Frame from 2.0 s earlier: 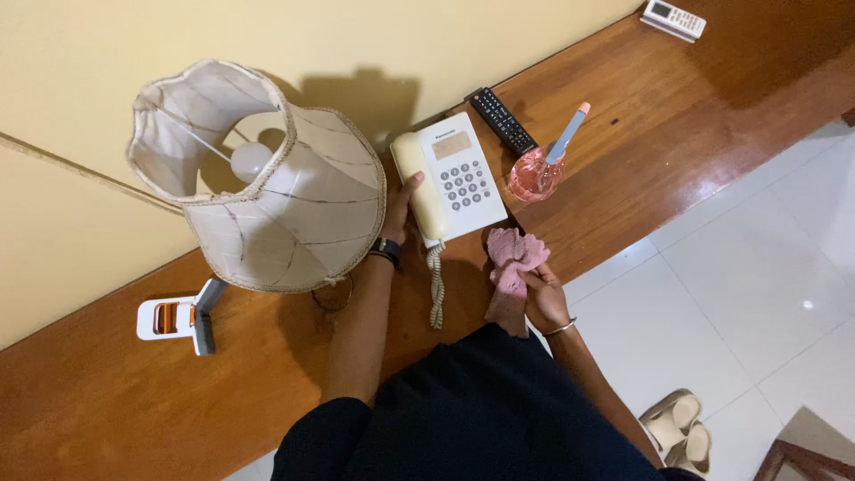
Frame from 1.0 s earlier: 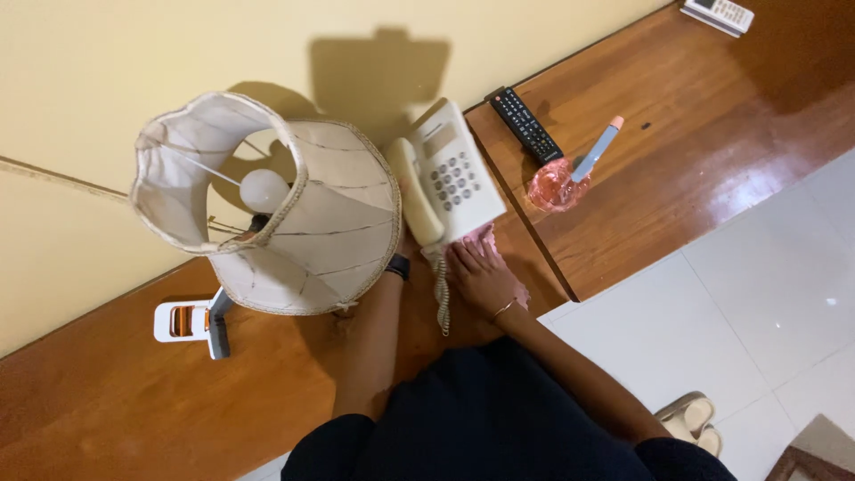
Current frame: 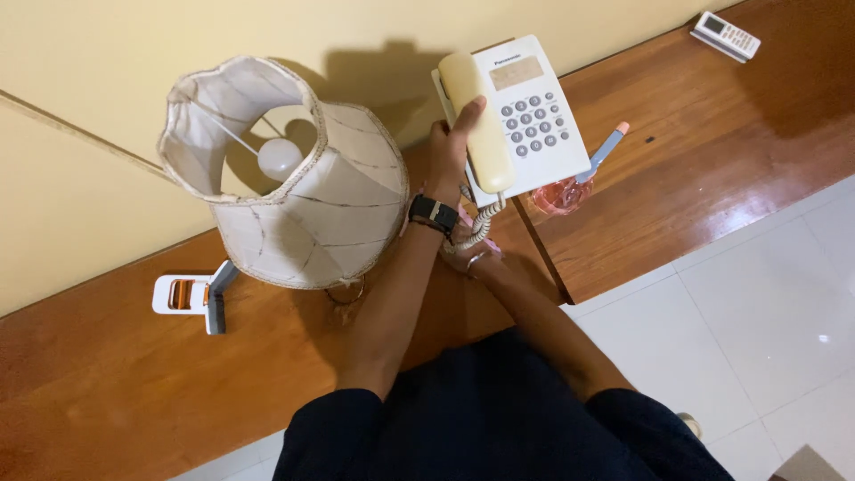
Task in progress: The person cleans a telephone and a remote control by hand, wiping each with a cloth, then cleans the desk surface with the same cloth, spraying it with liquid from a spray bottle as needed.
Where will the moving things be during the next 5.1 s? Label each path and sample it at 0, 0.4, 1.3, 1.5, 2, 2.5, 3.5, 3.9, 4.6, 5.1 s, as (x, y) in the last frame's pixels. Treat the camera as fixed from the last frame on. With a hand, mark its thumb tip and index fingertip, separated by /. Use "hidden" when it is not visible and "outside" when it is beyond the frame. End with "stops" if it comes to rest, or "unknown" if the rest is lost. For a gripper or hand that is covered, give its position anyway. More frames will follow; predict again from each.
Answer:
white corded telephone: (512, 120) (495, 84) (474, 54) (471, 49) (468, 21) (466, 21) (469, 75) (473, 112) (482, 145) (469, 164)
pink cleaning cloth: (478, 235) (492, 205) (457, 220) (460, 198) (453, 204) (470, 209) (508, 220) (525, 254) (500, 286) (475, 303)
left hand: (480, 103)/(477, 111) (478, 80)/(450, 77) (483, 89)/(426, 44) (476, 88)/(420, 40) (473, 68)/(418, 23) (472, 73)/(416, 24) (472, 99)/(422, 70) (468, 119)/(434, 100) (457, 139)/(446, 132) (447, 154)/(439, 150)
right hand: (441, 222)/(433, 206) (469, 215)/(459, 191) (428, 241)/(418, 225) (435, 208)/(428, 199) (467, 194)/(457, 168) (458, 137)/(454, 104) (492, 222)/(500, 200) (508, 266)/(520, 246) (493, 248)/(494, 231) (448, 272)/(451, 264)

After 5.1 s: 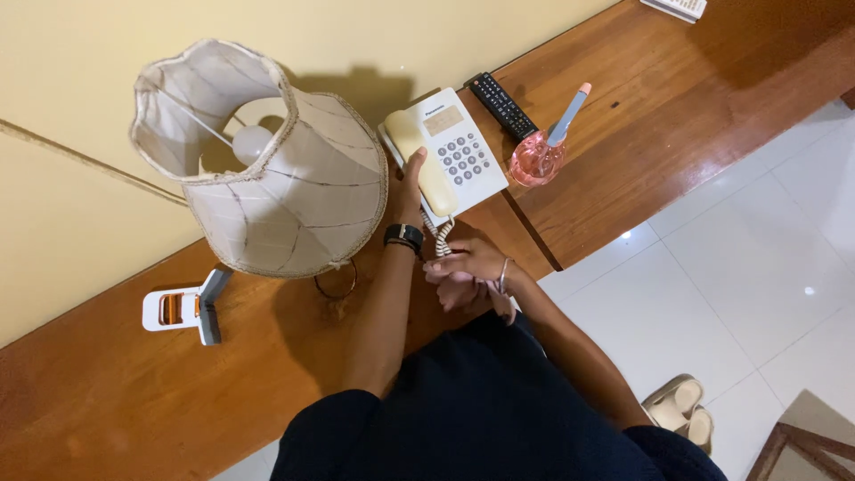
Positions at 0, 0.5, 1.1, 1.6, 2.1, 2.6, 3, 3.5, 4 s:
white corded telephone: (445, 158) (440, 151) (435, 159) (437, 161) (435, 160) (434, 156) (432, 155) (433, 144) (437, 137)
pink cleaning cloth: (468, 291) (458, 271) (457, 273) (461, 273) (459, 268) (457, 246) (455, 240) (475, 232) (566, 227)
left hand: (423, 150)/(415, 149) (418, 147)/(415, 144) (416, 156)/(416, 157) (423, 160)/(411, 154) (421, 159)/(406, 155) (421, 159)/(399, 154) (420, 159)/(401, 154) (428, 153)/(388, 150) (474, 169)/(458, 143)
right hand: (438, 264)/(440, 258) (449, 253)/(439, 250) (452, 257)/(435, 252) (455, 257)/(451, 257) (454, 249)/(452, 246) (452, 228)/(460, 206) (447, 223)/(459, 207) (481, 222)/(477, 227) (590, 236)/(586, 228)

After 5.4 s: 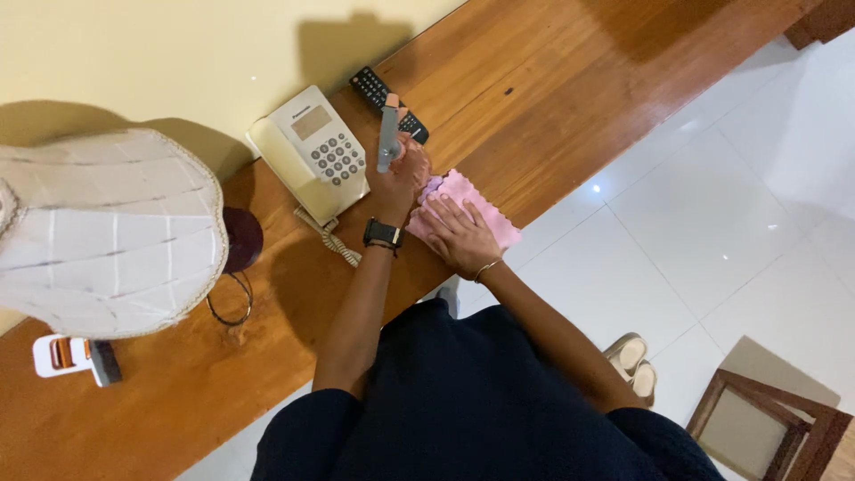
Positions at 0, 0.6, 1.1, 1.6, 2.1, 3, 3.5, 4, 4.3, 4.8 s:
pink cleaning cloth: (466, 218) (460, 223) (459, 207) (466, 196) (466, 196) (466, 196) (471, 204) (473, 197) (484, 134) (458, 72)
pink spray bottle with grey nozzle: (402, 155) (375, 211) (381, 228) (382, 224) (383, 222) (387, 229) stops
black TV remote control: (382, 100) (382, 100) (382, 100) (393, 103) (396, 103) (397, 109) (375, 134) (376, 126) (395, 78) (469, 90)
left hand: (416, 146)/(409, 140) (385, 205)/(375, 197) (396, 222)/(387, 215) (396, 224)/(385, 206) (396, 225)/(380, 197) (391, 130)/(395, 110) (354, 143)/(367, 127) (345, 128)/(364, 121) (356, 86)/(373, 62) (423, 104)/(448, 77)
right hand: (431, 238)/(424, 207) (432, 232)/(431, 204) (428, 205)/(429, 175) (419, 144)/(424, 127) (395, 130)/(412, 99) (390, 169)/(416, 118) (430, 178)/(430, 161) (455, 191)/(454, 176) (507, 129)/(514, 112) (462, 116)/(471, 87)

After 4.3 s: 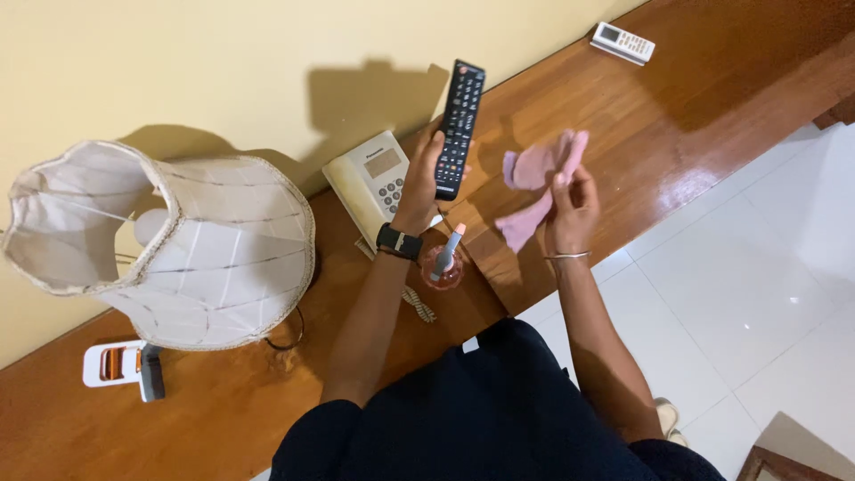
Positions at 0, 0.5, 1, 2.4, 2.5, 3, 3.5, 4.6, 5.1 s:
pink cleaning cloth: (538, 180) (546, 128) (562, 193) (540, 213) (539, 212) (535, 213) (556, 214) (567, 234) (568, 233)
black TV remote control: (458, 130) (532, 144) (548, 196) (529, 214) (530, 215) (524, 216) (514, 212) (530, 210) (535, 211)
left hand: (435, 134)/(447, 116) (501, 152)/(518, 132) (518, 208)/(527, 196) (504, 220)/(520, 205) (504, 221)/(518, 202) (499, 225)/(507, 201) (489, 220)/(501, 195) (503, 231)/(507, 199) (509, 235)/(512, 204)
right hand: (558, 178)/(564, 163) (537, 164)/(550, 140) (568, 218)/(569, 190) (546, 234)/(550, 209) (539, 232)/(547, 208) (538, 231)/(543, 210) (565, 225)/(570, 208) (554, 213)/(563, 208) (556, 211)/(564, 213)

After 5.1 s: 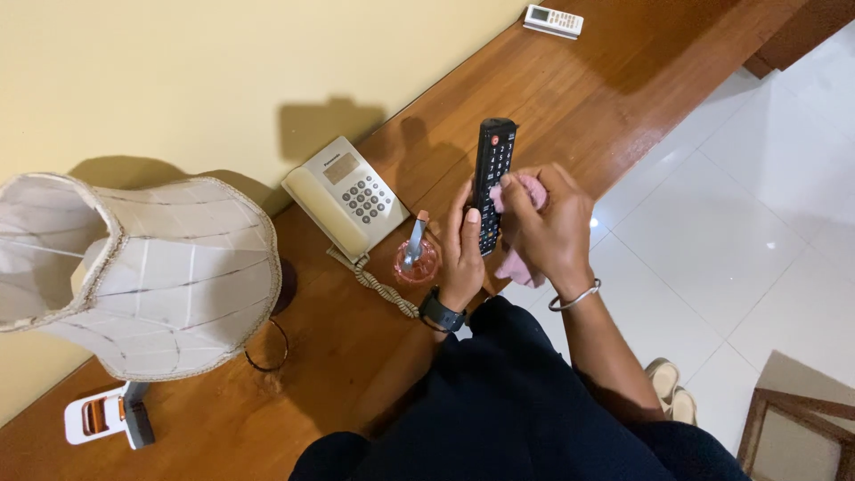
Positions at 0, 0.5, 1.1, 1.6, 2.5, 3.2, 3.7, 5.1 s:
pink cleaning cloth: (521, 198) (519, 206) (521, 207) (516, 215) (524, 195) (527, 195) (508, 188) (489, 230)
right hand: (507, 181)/(517, 182) (505, 190)/(516, 192) (506, 189)/(516, 191) (503, 200)/(513, 202) (519, 185)/(526, 182) (529, 185)/(529, 179) (491, 201)/(492, 196) (474, 213)/(480, 204)

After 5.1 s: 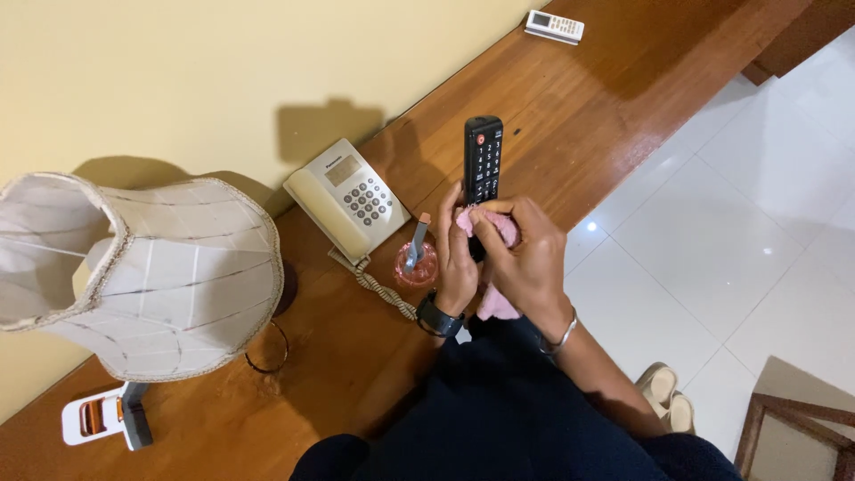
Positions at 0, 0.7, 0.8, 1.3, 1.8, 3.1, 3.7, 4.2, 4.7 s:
pink cleaning cloth: (492, 231) (495, 222) (498, 209) (488, 242) (517, 231) (527, 201) (504, 221) (498, 224) (507, 232)
left hand: (458, 215)/(462, 187) (457, 221)/(461, 189) (460, 221)/(466, 193) (436, 214)/(458, 184) (446, 210)/(463, 186) (460, 209)/(469, 185) (459, 210)/(469, 186) (452, 208)/(465, 186) (446, 205)/(464, 190)
right hand: (477, 214)/(483, 205) (476, 205)/(485, 200) (478, 192)/(489, 188) (472, 230)/(476, 224) (499, 216)/(507, 210) (497, 222)/(488, 218) (519, 219)/(507, 211) (510, 226)/(500, 214) (517, 232)/(508, 221)

